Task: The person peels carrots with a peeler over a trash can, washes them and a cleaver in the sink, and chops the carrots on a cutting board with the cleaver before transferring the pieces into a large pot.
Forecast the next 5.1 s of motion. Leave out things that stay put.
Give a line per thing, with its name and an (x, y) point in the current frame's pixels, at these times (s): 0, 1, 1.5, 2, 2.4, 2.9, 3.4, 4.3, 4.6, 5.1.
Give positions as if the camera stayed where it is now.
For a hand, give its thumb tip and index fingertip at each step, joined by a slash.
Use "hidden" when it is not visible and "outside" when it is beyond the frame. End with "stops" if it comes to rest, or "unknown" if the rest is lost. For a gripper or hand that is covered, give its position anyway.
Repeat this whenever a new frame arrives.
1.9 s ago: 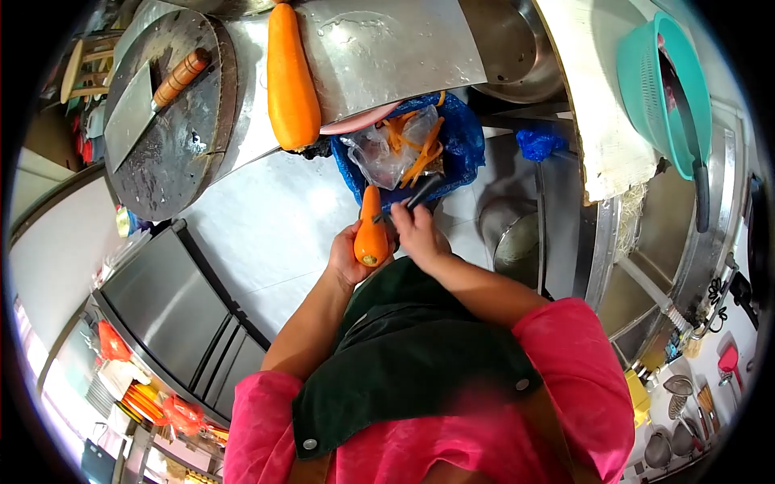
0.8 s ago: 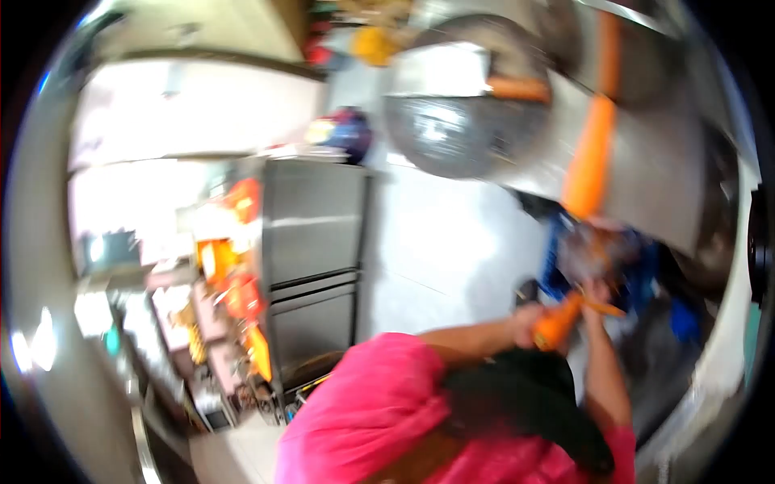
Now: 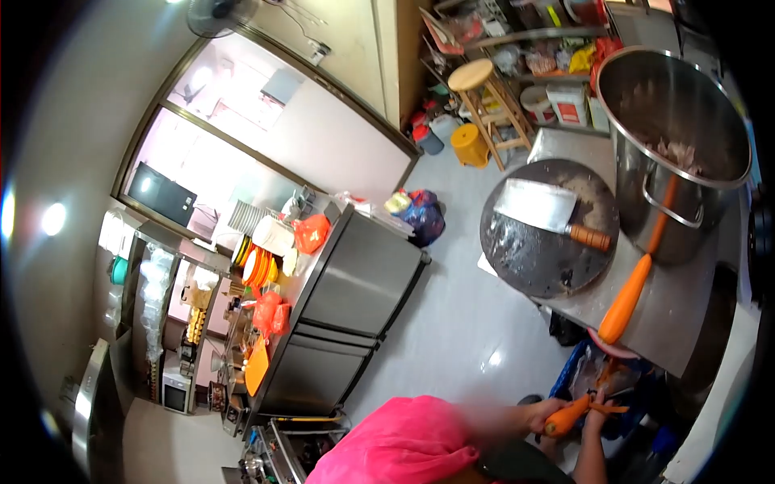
large peeled carrot: (568, 416) (569, 402) (559, 431) (574, 405) (571, 400) (557, 409) (561, 408) (565, 413) (560, 416) (545, 425)
black-handled peeler: hidden (593, 416) (604, 414) (615, 412) (610, 397) (607, 392) (605, 388) (610, 395) (613, 414) (615, 447)
left hand: (572, 402)/(577, 414) (568, 388)/(580, 400) (568, 413)/(574, 430) (578, 389)/(587, 401) (574, 390)/(581, 402) (560, 393)/(567, 413) (566, 392)/(572, 408) (568, 398)/(573, 415) (561, 401)/(564, 424) (536, 431)/(553, 417)
right hand: (602, 390)/(602, 389) (582, 413)/(584, 413) (610, 391)/(609, 389) (598, 403)/(597, 398) (585, 397)/(586, 397) (580, 406)/(575, 417) (587, 385)/(585, 390) (591, 392)/(590, 394) (583, 405)/(573, 417) (596, 408)/(590, 406)

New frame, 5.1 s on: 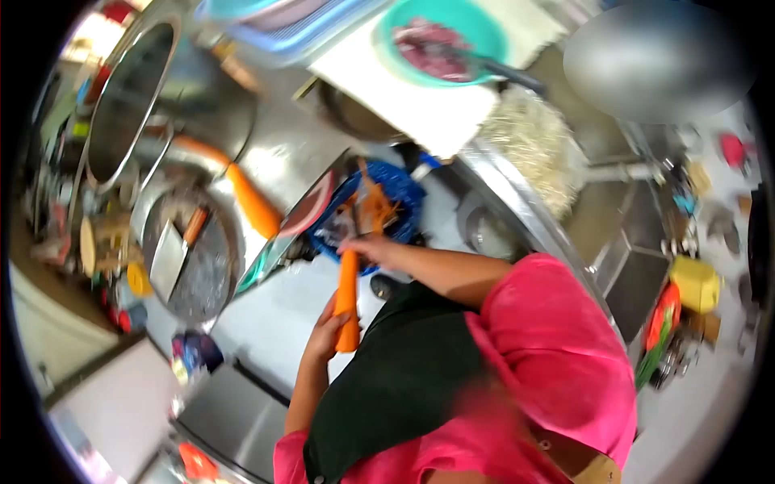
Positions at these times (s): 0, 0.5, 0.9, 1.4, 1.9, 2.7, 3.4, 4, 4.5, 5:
large peeled carrot: (348, 302) (380, 306) (568, 302) (644, 255) (637, 248) (629, 259) (640, 237) (642, 227) (630, 251) (640, 253)
large peeled carrot: (254, 203) (254, 203) (254, 203) (254, 203) (254, 203) (254, 203) (254, 203) (254, 203) (254, 203) (288, 204)
black-handled peeler: (397, 223) (435, 221) (694, 272) (701, 256) (622, 274) (629, 262) hidden hidden hidden hidden
white tap handle with red dot: hidden hidden (707, 261) (696, 252) (690, 246) stops
left hand: (346, 314)/(345, 292) (383, 330)/(387, 301) (569, 289)/(573, 294) (647, 255)/(644, 252) (643, 238)/(642, 242) (636, 260)/(629, 263) (642, 246)/(637, 235) (638, 262)/(639, 226) (352, 184)/(340, 178) (299, 215)/(296, 211)
right hand: (346, 247)/(343, 252) (427, 229)/(432, 225) (691, 266)/(693, 265) (697, 260)/(701, 253) (620, 269)/(619, 271) (631, 256)/(625, 254) unknown

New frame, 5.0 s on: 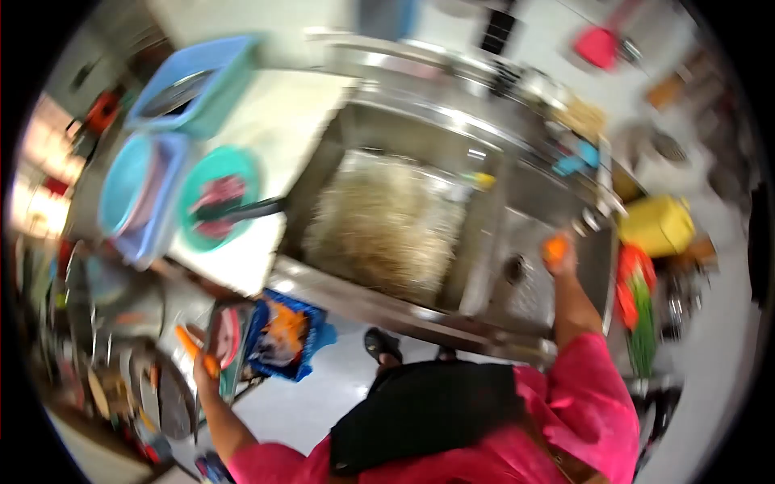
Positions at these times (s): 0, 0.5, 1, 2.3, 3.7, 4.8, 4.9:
large peeled carrot: (556, 250) (553, 232) (624, 239) (222, 382) (151, 394) (159, 398) (159, 398)
large peeled carrot: (199, 351) (542, 263) (577, 241) outside (125, 410) outside hidden
cleaver with wooden handle: (150, 393) (150, 393) (150, 393) (150, 393) (197, 364) (623, 359) (623, 329)
left hand: (208, 357)/(207, 353) (524, 262)/(522, 265) (561, 225)/(562, 230) (226, 409)/(231, 380) (155, 395)/(138, 393) (543, 336)/(545, 317) (581, 298)/(582, 281)
right hand: (568, 235)/(560, 237) (572, 223)/(565, 221) (624, 255)/(627, 236) (238, 413)/(210, 375) (240, 392)/(236, 383) (603, 393)/(604, 385) (606, 373)/(604, 366)

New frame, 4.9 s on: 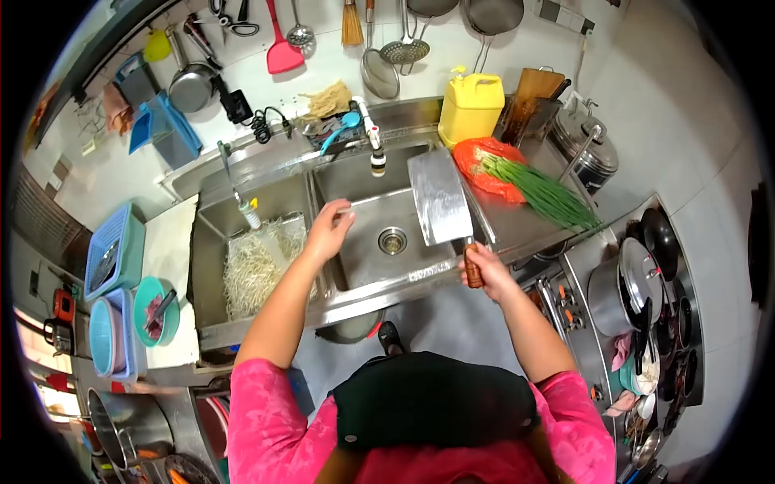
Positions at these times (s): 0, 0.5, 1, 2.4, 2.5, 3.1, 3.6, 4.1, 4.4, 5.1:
cleaver with wooden handle: (443, 204) (404, 209) (382, 200) (387, 206) (389, 204) (374, 208) (430, 194) (510, 104) (558, 57) (566, 67)
beige dishcloth: (327, 100) (327, 100) (338, 97) (375, 204) (361, 208) (401, 198) (359, 199) (326, 117) stops
left hand: (352, 216)/(348, 205) (387, 140)/(382, 136) (333, 101)/(326, 88) (372, 196)/(366, 191) (364, 194)/(358, 193) (396, 188)/(390, 185) (358, 187)/(353, 183) (368, 118)/(362, 111) (380, 141)/(378, 140) (350, 259)/(348, 246)
right hand: (466, 251)/(466, 248) (422, 230)/(424, 229) (408, 219)/(406, 217) (423, 215)/(417, 208) (423, 211)/(418, 205) (423, 205)/(421, 203) (473, 191)/(466, 187) (547, 104)/(538, 94) (577, 50)/(571, 41) (568, 52)/(565, 46)

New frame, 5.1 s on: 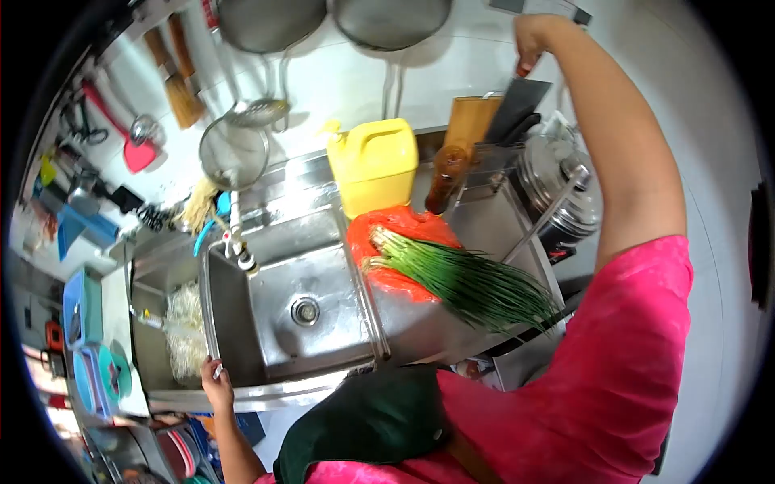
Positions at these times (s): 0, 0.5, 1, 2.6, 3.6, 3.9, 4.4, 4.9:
left hand: (222, 374)/(219, 362) outside/(277, 483) outside outside outside outside outside outside
right hand: (534, 67)/(529, 55) (527, 95)/(525, 88) (428, 92)/(426, 81) (204, 326)/(200, 319) (211, 314)/(215, 303) (203, 367)/(198, 353) (184, 331)/(189, 318) (216, 370)/(218, 366)

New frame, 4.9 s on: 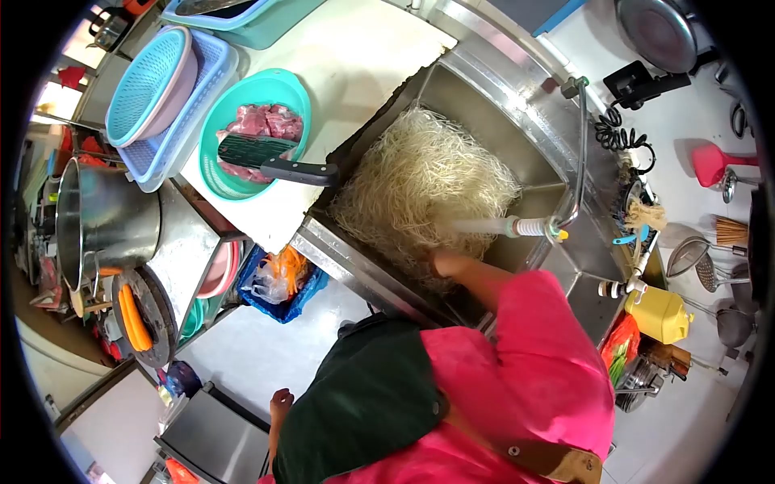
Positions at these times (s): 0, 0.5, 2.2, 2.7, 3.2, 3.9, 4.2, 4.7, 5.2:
large peeled carrot: (128, 319) (128, 319) (128, 319) (129, 318) (122, 311) (155, 321) (153, 332) stops
black-handled knife: (272, 161) (272, 161) hidden (108, 237) (134, 334) (149, 331) (143, 326) (136, 341) (141, 325)
left hand: (290, 396)/(286, 390) (275, 386)/(272, 381) unknown
right hand: (426, 268)/(424, 259) (562, 209)/(572, 188) unknown

